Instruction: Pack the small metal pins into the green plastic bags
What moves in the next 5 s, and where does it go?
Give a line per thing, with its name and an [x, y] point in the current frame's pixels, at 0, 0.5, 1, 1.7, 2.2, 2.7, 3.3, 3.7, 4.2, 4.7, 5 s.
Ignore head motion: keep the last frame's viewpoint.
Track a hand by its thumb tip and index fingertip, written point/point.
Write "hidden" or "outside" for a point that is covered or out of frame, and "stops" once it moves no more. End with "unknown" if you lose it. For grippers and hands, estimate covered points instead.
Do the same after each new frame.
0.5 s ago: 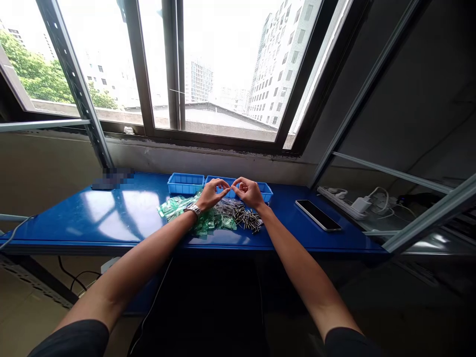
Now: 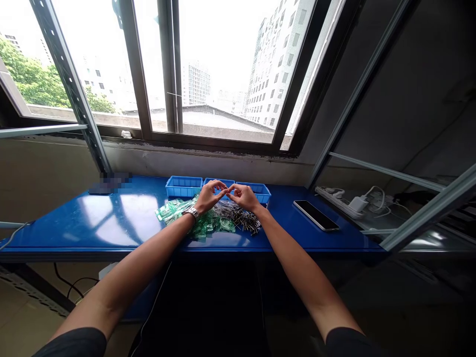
small metal pin: [227, 190] [229, 190] [227, 191] [229, 191] [228, 190] [248, 186] hidden hidden hidden hidden hidden
small metal pin: hidden hidden hidden hidden hidden hidden hidden [268, 218] [260, 201] [232, 190] [230, 191]
left hand: [230, 190]/[227, 190] [231, 193]/[228, 194] [230, 189]/[227, 190] [231, 193]/[228, 193] [229, 189]/[227, 189] [228, 188]/[225, 190] [223, 184]/[216, 198] [224, 185]/[218, 198] [225, 186]/[224, 195] [229, 190]/[228, 190] [229, 191]/[228, 192]
right hand: [225, 195]/[228, 195] [228, 190]/[230, 191] [225, 195]/[227, 196] [229, 190]/[230, 191] [227, 194]/[229, 195] [246, 184]/[251, 190] [268, 214]/[267, 214] [269, 218]/[269, 219] [261, 203]/[260, 204] [234, 192]/[233, 191] [233, 193]/[232, 193]

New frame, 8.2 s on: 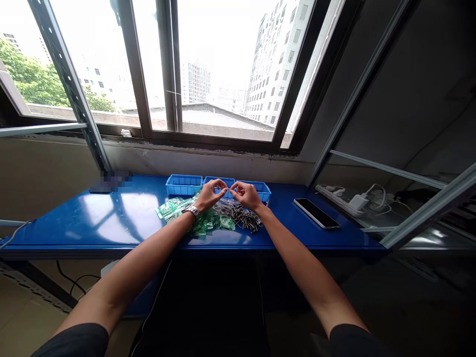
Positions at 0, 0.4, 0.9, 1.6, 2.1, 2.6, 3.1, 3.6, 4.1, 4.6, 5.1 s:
small metal pin: [229, 189] [230, 190] [228, 190] [230, 190] [229, 190] [230, 189] [230, 191] [252, 186] hidden hidden hidden
right hand: [230, 191]/[231, 193] [229, 190]/[231, 191] [228, 193]/[228, 194] [231, 190]/[232, 190] [228, 193]/[228, 194] [231, 189]/[231, 190] [230, 194]/[232, 196] [251, 184]/[255, 190] [256, 210]/[257, 211] [253, 213]/[252, 214] [251, 210]/[251, 210]

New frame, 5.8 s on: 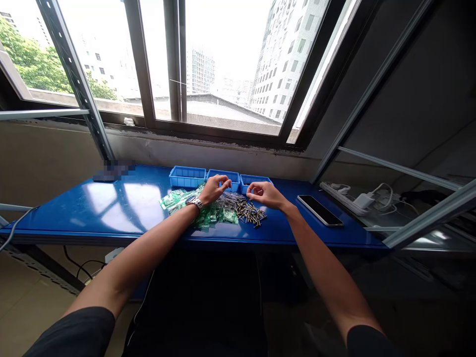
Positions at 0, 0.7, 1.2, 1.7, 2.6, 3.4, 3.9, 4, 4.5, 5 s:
small metal pin: [247, 193] [234, 181] stops
right hand: [246, 196]/[248, 197] [234, 177]/[235, 179] [232, 185]/[235, 186] [233, 184]/[235, 185] [234, 184]/[235, 186] [231, 188]/[233, 189] [234, 185]/[236, 186] [234, 185]/[236, 186] [232, 189]/[234, 189] [234, 185]/[236, 186]

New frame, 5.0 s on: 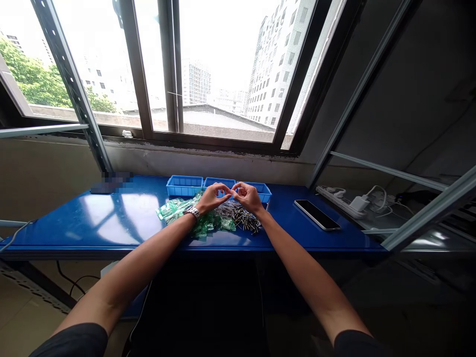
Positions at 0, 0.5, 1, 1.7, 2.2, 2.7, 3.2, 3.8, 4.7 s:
small metal pin: [231, 191] [230, 192] [232, 191] [251, 188] hidden hidden hidden hidden hidden
small metal pin: hidden hidden hidden hidden hidden [257, 207] [257, 204] [236, 192] [230, 188]
left hand: [234, 196]/[232, 195] [232, 191]/[230, 192] [234, 195]/[231, 195] [228, 186]/[223, 190] [221, 184]/[213, 192] [218, 176]/[213, 191] [209, 184]/[217, 187] [232, 194]/[232, 191] [230, 189]/[228, 189]
right hand: [231, 192]/[233, 193] [228, 196]/[230, 197] [232, 192]/[233, 193] [251, 188]/[252, 188] [256, 202]/[260, 204] [257, 206]/[258, 208] [257, 205]/[258, 207] [237, 195]/[237, 194] [231, 189]/[232, 190]

